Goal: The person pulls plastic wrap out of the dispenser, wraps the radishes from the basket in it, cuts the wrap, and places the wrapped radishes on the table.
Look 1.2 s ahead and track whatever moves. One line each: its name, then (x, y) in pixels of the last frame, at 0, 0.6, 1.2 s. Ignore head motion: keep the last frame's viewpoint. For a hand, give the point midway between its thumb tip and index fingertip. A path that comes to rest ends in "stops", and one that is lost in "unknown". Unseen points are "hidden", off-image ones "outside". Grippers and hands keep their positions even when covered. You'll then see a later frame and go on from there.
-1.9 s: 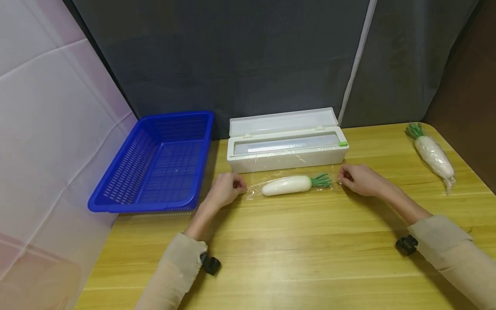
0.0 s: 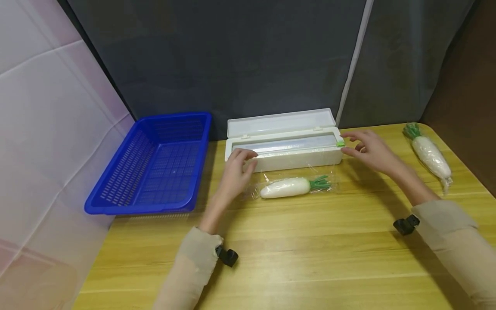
left hand: (246, 159) (265, 155) (284, 154)

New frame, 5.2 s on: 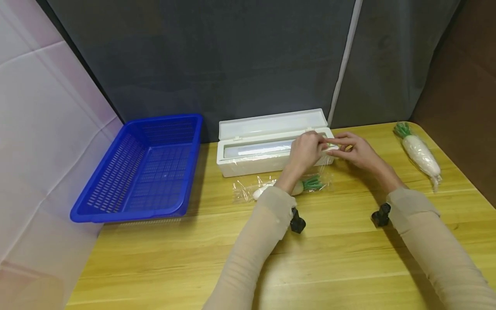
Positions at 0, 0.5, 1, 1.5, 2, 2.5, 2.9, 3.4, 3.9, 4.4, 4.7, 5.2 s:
green sliding cutter tab: hidden (313, 146) (304, 149) (286, 150) (282, 151) (272, 153) (254, 154) (245, 155) (231, 157) stops
left hand: (314, 145) (302, 146) (293, 147) (275, 150) (270, 151) (261, 151) (242, 154) (233, 155) (220, 156) (218, 157) stops

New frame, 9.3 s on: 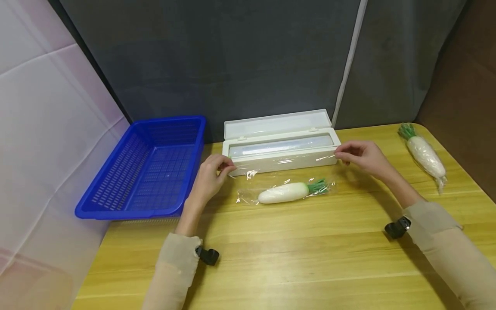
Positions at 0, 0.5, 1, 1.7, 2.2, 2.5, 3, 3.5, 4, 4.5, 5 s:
sheet of clear plastic wrap: (286, 177) (286, 177) (287, 178) (287, 182) (288, 186) (289, 190) (290, 194) (290, 194) (289, 190) stops
left hand: (223, 167) (224, 168) (225, 172) (226, 179) (228, 192) (230, 199) (235, 212) (235, 209) (234, 199) (236, 198) (235, 183)
right hand: (325, 155) (326, 155) (328, 157) (332, 163) (335, 171) (337, 177) (334, 189) (328, 191) (325, 189) (328, 185) (322, 179)

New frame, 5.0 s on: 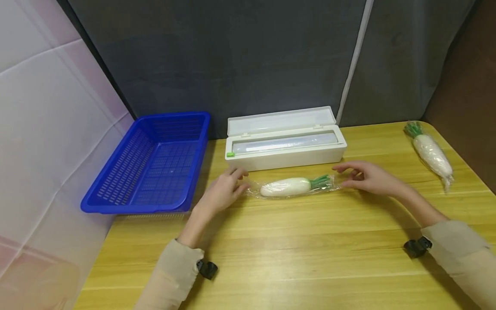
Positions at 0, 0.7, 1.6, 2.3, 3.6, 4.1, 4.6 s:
white radish with green leaves: (292, 186) (292, 186) (292, 179) (293, 174) (296, 176) (295, 175) (300, 172)
sheet of clear plastic wrap: (292, 186) (293, 186) (293, 180) (293, 175) (296, 176) (295, 175) (300, 173)
left hand: (238, 180) (246, 194) (245, 187) (246, 180) (247, 180) (246, 179) (251, 178)
right hand: (325, 177) (316, 183) (320, 174) (322, 166) (325, 165) (325, 163) (327, 157)

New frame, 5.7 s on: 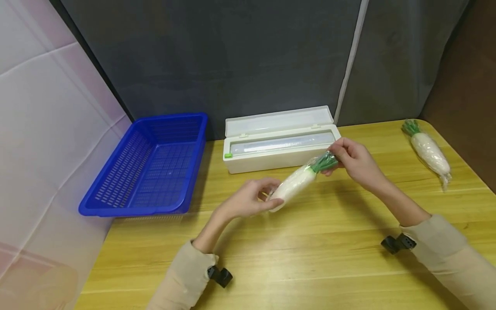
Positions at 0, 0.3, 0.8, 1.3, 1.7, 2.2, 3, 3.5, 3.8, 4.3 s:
white radish with green leaves: (299, 179) (296, 175) (292, 154) (298, 144) (303, 141) (313, 137) (339, 132) (357, 133) (371, 139) (385, 144)
sheet of clear plastic wrap: (299, 179) (296, 175) (294, 152) (298, 141) (304, 139) (314, 136) (339, 132) (357, 133) (371, 139) (385, 144)
left hand: (272, 193) (275, 192) (274, 174) (280, 166) (285, 163) (285, 160) (261, 163) (248, 165) (244, 165) (241, 166)
right hand: (317, 151) (312, 138) (302, 135) (287, 149) (292, 147) (300, 141) (327, 132) (345, 130) (356, 134) (371, 143)

